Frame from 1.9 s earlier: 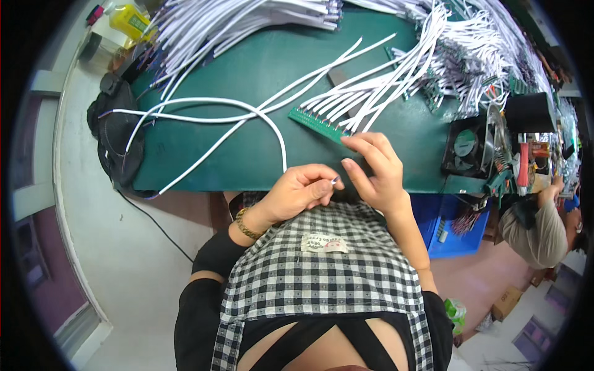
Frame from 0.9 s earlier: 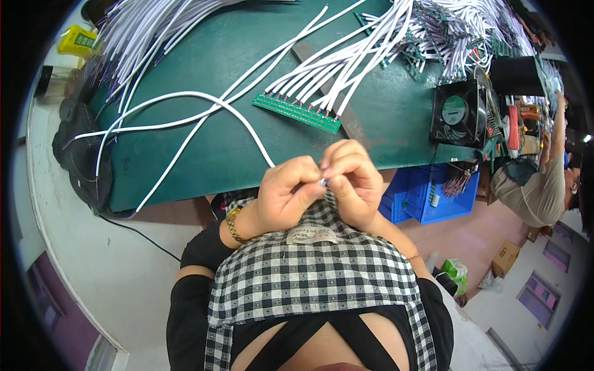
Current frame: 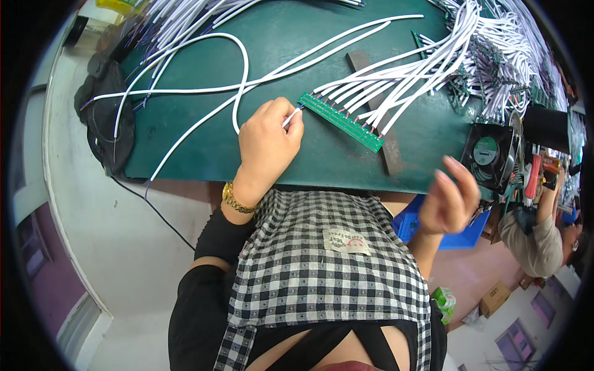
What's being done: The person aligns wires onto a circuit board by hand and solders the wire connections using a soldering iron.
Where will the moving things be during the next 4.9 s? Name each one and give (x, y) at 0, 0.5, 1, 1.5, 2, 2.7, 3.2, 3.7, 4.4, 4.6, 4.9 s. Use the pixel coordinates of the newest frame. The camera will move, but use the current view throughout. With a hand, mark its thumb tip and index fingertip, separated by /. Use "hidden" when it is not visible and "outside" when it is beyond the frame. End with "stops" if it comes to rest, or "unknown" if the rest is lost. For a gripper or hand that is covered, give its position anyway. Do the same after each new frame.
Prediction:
green soldering gun: (510, 192) (510, 192) (512, 187) (509, 213) (423, 190) (387, 175) (391, 164) (393, 154) (390, 158) (389, 161) (403, 169)
right hand: (432, 178)/(438, 172) (523, 196)/(524, 199) (514, 183)/(510, 187) (518, 225)/(517, 222) (383, 211)/(395, 187) (359, 204)/(362, 196) (363, 202)/(371, 181) (372, 197)/(377, 176) (368, 195)/(375, 183) (366, 198)/(374, 183) (376, 200)/(387, 175)

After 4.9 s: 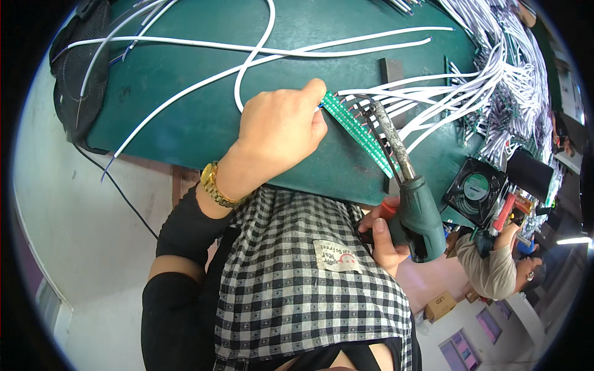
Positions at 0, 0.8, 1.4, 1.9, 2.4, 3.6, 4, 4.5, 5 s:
green soldering gun: (417, 201) (413, 205) (414, 225) (415, 213) (405, 210) (382, 193) (384, 194) (404, 201) (384, 190)
white cable: (271, 5) outside outside stops
white cable: (245, 48) (245, 48) (187, 42) (209, 68) (218, 66) stops
left hand: (314, 112)/(308, 104) (311, 111)/(305, 103) (433, 20)/(427, 12) (309, 114)/(297, 116) (315, 116)/(303, 120) (321, 116)/(304, 120) (323, 116)/(305, 119) (320, 116)/(303, 119) (318, 114)/(302, 116)
right hand: (374, 220)/(388, 196) (374, 216)/(385, 203) (379, 225)/(390, 217) (375, 218)/(383, 206) (365, 218)/(375, 205) (354, 216)/(360, 203) (353, 216)/(358, 211) (361, 219)/(373, 203) (353, 216)/(361, 203)

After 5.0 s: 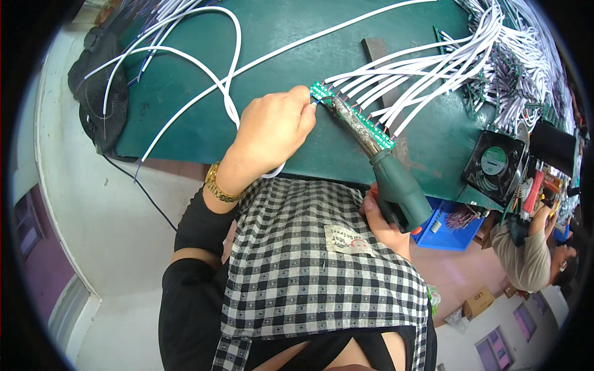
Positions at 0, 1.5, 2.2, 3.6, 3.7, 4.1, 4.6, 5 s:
green soldering gun: (393, 174) (408, 179) (420, 198) (479, 200) (478, 206) (444, 165) (461, 180) (446, 168)
white cable: (215, 79) (214, 80) (204, 94) stops
white cable: (271, 55) (271, 55) outside (199, 97) (207, 92) (238, 89) (288, 83) (261, 77)
left hand: (311, 107)/(297, 111) (309, 107)/(296, 111) (398, 16)/(383, 8) (403, 217)/(394, 205) (402, 220)/(393, 207) (399, 230)/(399, 223) (376, 200)/(371, 194) (365, 202)/(367, 194)
right hand: (365, 203)/(371, 190) (371, 201)/(383, 181) (388, 204)/(402, 191) (428, 211)/(433, 197) (426, 211)/(437, 194) (388, 193)/(403, 165) (396, 198)/(425, 166) (386, 198)/(404, 160)

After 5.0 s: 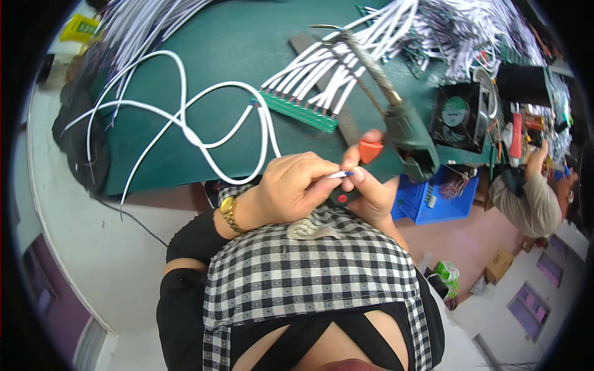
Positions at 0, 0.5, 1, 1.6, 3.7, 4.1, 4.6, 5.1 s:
green soldering gun: (406, 126) (398, 152) (402, 157) (393, 153) (367, 171) (366, 168) (361, 165) (362, 162)
white cable: (209, 89) (189, 97) (141, 127) (160, 79) (148, 91) (139, 98) (138, 101) (137, 105)
left hand: (335, 178)/(332, 170) (268, 119)/(262, 126) unknown
right hand: (354, 170)/(364, 131) (350, 177)/(367, 149) (352, 179)/(369, 153) (347, 179)/(361, 152) (336, 195)/(336, 186) (335, 195)/(336, 186) (334, 196)/(335, 188) (335, 194)/(339, 182)

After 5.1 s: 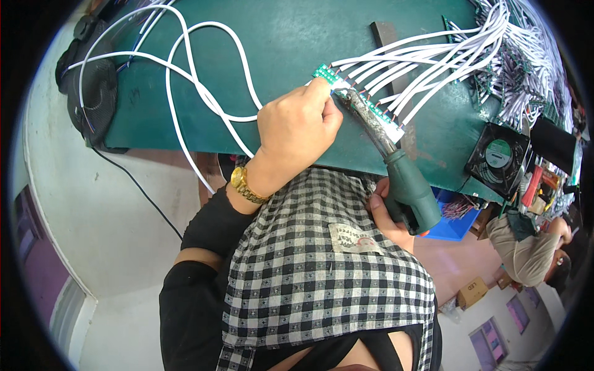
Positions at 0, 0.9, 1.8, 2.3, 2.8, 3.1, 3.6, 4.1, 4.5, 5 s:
green soldering gun: (406, 174) (403, 177) (408, 183) (406, 181) (409, 184) (413, 182) (428, 191) (440, 193) (423, 206) (437, 181)
white cable: (178, 41) (178, 43) (176, 47) (170, 56) (174, 39) stops
white cable: hidden hidden hidden hidden hidden hidden (160, 10) (138, 124) (168, 142) (200, 172)
white cable: hidden hidden hidden hidden hidden hidden outside (241, 28) stops
left hand: (326, 100)/(320, 102) (325, 100)/(321, 101) (322, 101)/(318, 104) (319, 102)/(311, 106) outside outside (130, 15)/(113, 4) (251, 112)/(292, 81) (348, 77)/(342, 68) (362, 185)/(360, 181)
right hand: (369, 199)/(377, 188) (369, 199)/(373, 193) (372, 198)/(377, 191) (376, 192)/(382, 188) (375, 193)/(386, 183) (380, 194)/(394, 181) (389, 194)/(404, 178) (396, 201)/(415, 186) (383, 208)/(400, 193) (378, 188)/(407, 163)

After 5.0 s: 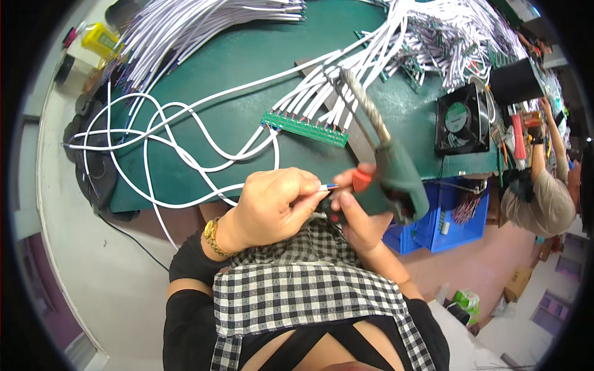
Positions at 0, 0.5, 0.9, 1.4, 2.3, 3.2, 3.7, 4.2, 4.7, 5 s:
green soldering gun: (395, 166) (393, 150) (382, 149) (396, 185) (378, 202) (391, 205) (381, 202) (394, 201) (398, 203) (402, 206)
white cable: (181, 206) (182, 207) (184, 203) (161, 222) (167, 224) (169, 224) (167, 224) (167, 224) (175, 221) (183, 220)
left hand: (321, 194)/(313, 188) (319, 183)/(313, 182) (320, 202)/(317, 199) (284, 144)/(275, 146) (297, 143)/(289, 148) (299, 147)/(294, 148) (298, 145)/(292, 146) (297, 146)/(291, 149) (294, 152)/(291, 148) (235, 22)/(221, 11)
right hand: (342, 195)/(361, 163) (336, 188)/(357, 155) (334, 200)/(352, 161) (350, 209)/(366, 183) (347, 228)/(349, 220) (355, 232)/(359, 218) (355, 231)/(356, 220) (358, 227)/(361, 215) (365, 226)/(377, 207) (371, 228)/(380, 211)

